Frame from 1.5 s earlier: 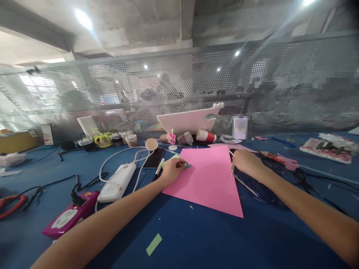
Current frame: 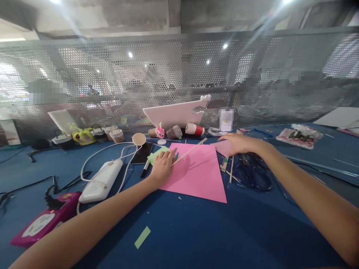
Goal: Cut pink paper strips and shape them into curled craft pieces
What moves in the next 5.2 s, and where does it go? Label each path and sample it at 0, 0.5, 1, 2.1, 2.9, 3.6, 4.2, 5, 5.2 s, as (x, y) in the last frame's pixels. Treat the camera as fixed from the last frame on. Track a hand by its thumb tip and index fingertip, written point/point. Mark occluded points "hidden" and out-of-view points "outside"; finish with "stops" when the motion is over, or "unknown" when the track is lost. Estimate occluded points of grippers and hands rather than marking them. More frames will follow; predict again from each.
light pink paper piece: (225, 147) (220, 124) (205, 140) stops
thin wooden stick: (189, 151) (186, 150) (183, 153) (184, 151) (192, 153) (200, 155) stops
thin wooden stick: (231, 170) (231, 170) (231, 170) hidden (197, 134) (166, 131) (189, 132) (187, 148) (183, 146)
left hand: (173, 160)/(177, 150) (174, 160)/(176, 153) (172, 160)/(174, 149) (172, 161)/(174, 154) (195, 178)/(198, 160) (197, 181)/(202, 172) (178, 154)/(179, 147) (190, 161)/(192, 153) (186, 158)/(188, 152)
right hand: (229, 156)/(218, 143) (228, 135)/(220, 132) (230, 163)/(234, 165) unknown

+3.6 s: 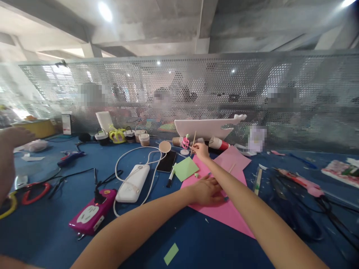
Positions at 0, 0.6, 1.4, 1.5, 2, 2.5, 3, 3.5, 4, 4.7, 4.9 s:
blue-handled scissors: (286, 208) (286, 208) (286, 208) (286, 208) (292, 203) (306, 189) (264, 169) (268, 169) (269, 181) (275, 180) (271, 176)
thin wooden stick: (194, 142) (224, 149) (221, 166) (216, 163) (215, 163) (213, 165) (216, 165) (221, 166) (224, 170) (228, 171) (229, 172)
left hand: (226, 202)/(231, 193) (209, 170)/(210, 162) (221, 179)/(222, 170) (217, 176)/(217, 169) (218, 179)/(216, 175) (215, 183)/(215, 177) (216, 184)/(218, 180) (218, 184)/(221, 183) (220, 186)/(223, 184) stops
right hand: (188, 146)/(191, 149) (216, 152)/(215, 156) (249, 177)/(255, 175) (266, 194)/(277, 191) (283, 214)/(288, 209) (299, 180)/(286, 179) (254, 164)/(243, 165) (259, 171)/(258, 173) (248, 180)/(250, 181) (252, 179)/(255, 182) (252, 179)/(261, 180)

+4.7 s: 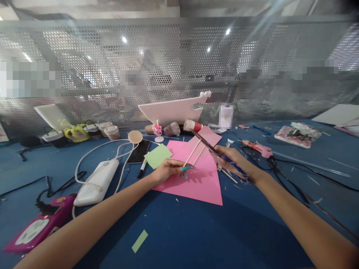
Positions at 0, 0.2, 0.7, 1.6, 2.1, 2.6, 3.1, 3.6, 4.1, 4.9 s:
blue-handled scissors: (220, 156) (219, 153) (218, 156) (216, 157) (217, 154) (219, 151) (218, 151) (216, 155) (213, 160) (220, 154)
left hand: (186, 170)/(190, 167) (187, 170)/(190, 167) (186, 168)/(189, 165) (186, 168)/(188, 165) (187, 169)/(191, 167) (187, 168)/(191, 165) (180, 162)/(183, 159) (181, 164)/(184, 164) (182, 164)/(183, 167) (182, 165)/(184, 167)
right hand: (211, 158)/(216, 160) (213, 158)/(220, 157) (213, 163)/(218, 152) (210, 166)/(215, 153) (209, 160)/(216, 153) (212, 157)/(221, 149) (211, 156)/(217, 153) (206, 157)/(213, 163) (206, 157)/(211, 170) (214, 142)/(216, 160)

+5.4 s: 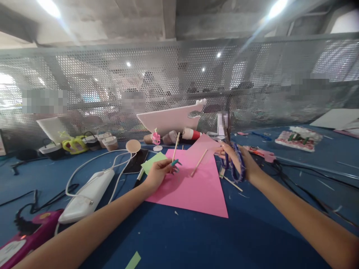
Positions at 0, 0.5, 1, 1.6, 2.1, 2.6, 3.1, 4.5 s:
blue-handled scissors: (224, 154) (229, 152) (211, 162) (204, 169) (209, 164) (221, 161) (228, 157) (211, 171)
thin wooden stick: (176, 149) (174, 149) (181, 154) (178, 153) (175, 153) (173, 147) (202, 160) (185, 159)
left hand: (177, 164)/(179, 164) (177, 164)/(176, 163) (180, 168)/(181, 165) (181, 172)/(180, 175) (180, 169)/(181, 162) (184, 169)/(186, 153) (192, 177)/(194, 152) (183, 167)/(184, 170)

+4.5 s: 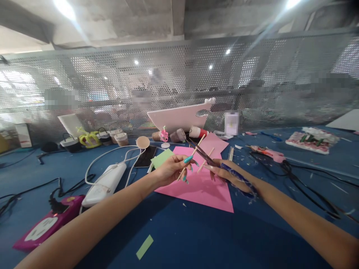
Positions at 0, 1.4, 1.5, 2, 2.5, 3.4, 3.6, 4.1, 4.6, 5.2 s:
blue-handled scissors: (219, 166) (218, 166) (218, 166) (219, 166) (223, 161) (221, 161) (226, 154) (222, 162) stops
thin wooden stick: (194, 154) (196, 156) (195, 156) (193, 157) (166, 139) (166, 134) (180, 129) (199, 142) (203, 145) (200, 144)
left hand: (191, 161)/(192, 164) (191, 162)/(195, 166) (190, 162)/(194, 166) (188, 161)/(189, 167) (170, 143)/(166, 140) (171, 140)/(165, 137) (181, 135)/(177, 131) (192, 150)/(190, 143) (194, 154)/(189, 148) (192, 151)/(195, 150)
right hand: (206, 167)/(214, 178) (204, 173)/(216, 174) (205, 171)/(215, 174) (206, 169)/(216, 175) (212, 156)/(219, 170) (210, 160)/(216, 170) (217, 151)/(217, 164) (211, 157)/(211, 168) (209, 160)/(212, 172) (206, 160)/(213, 174)

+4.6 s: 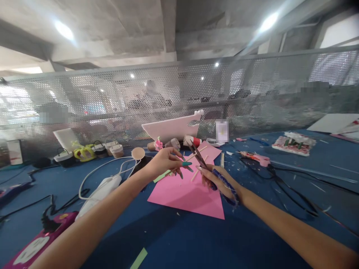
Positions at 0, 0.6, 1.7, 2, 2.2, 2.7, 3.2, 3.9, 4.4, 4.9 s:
blue-handled scissors: (209, 170) (210, 171) (208, 174) (209, 174) (208, 174) (209, 174) (208, 178) (208, 176) (207, 176) (210, 177)
left hand: (185, 164)/(181, 159) (184, 161)/(187, 160) (182, 160)/(183, 161) (179, 163)/(183, 164) (184, 159)/(184, 168) (183, 159)/(185, 158) (179, 159)/(183, 160) (184, 156)/(185, 165) (176, 160)/(182, 158) (179, 163)/(188, 158)
right hand: (199, 169)/(203, 181) (197, 169)/(205, 182) (196, 170)/(206, 189) (195, 172)/(206, 191) (196, 171)/(207, 189) stops

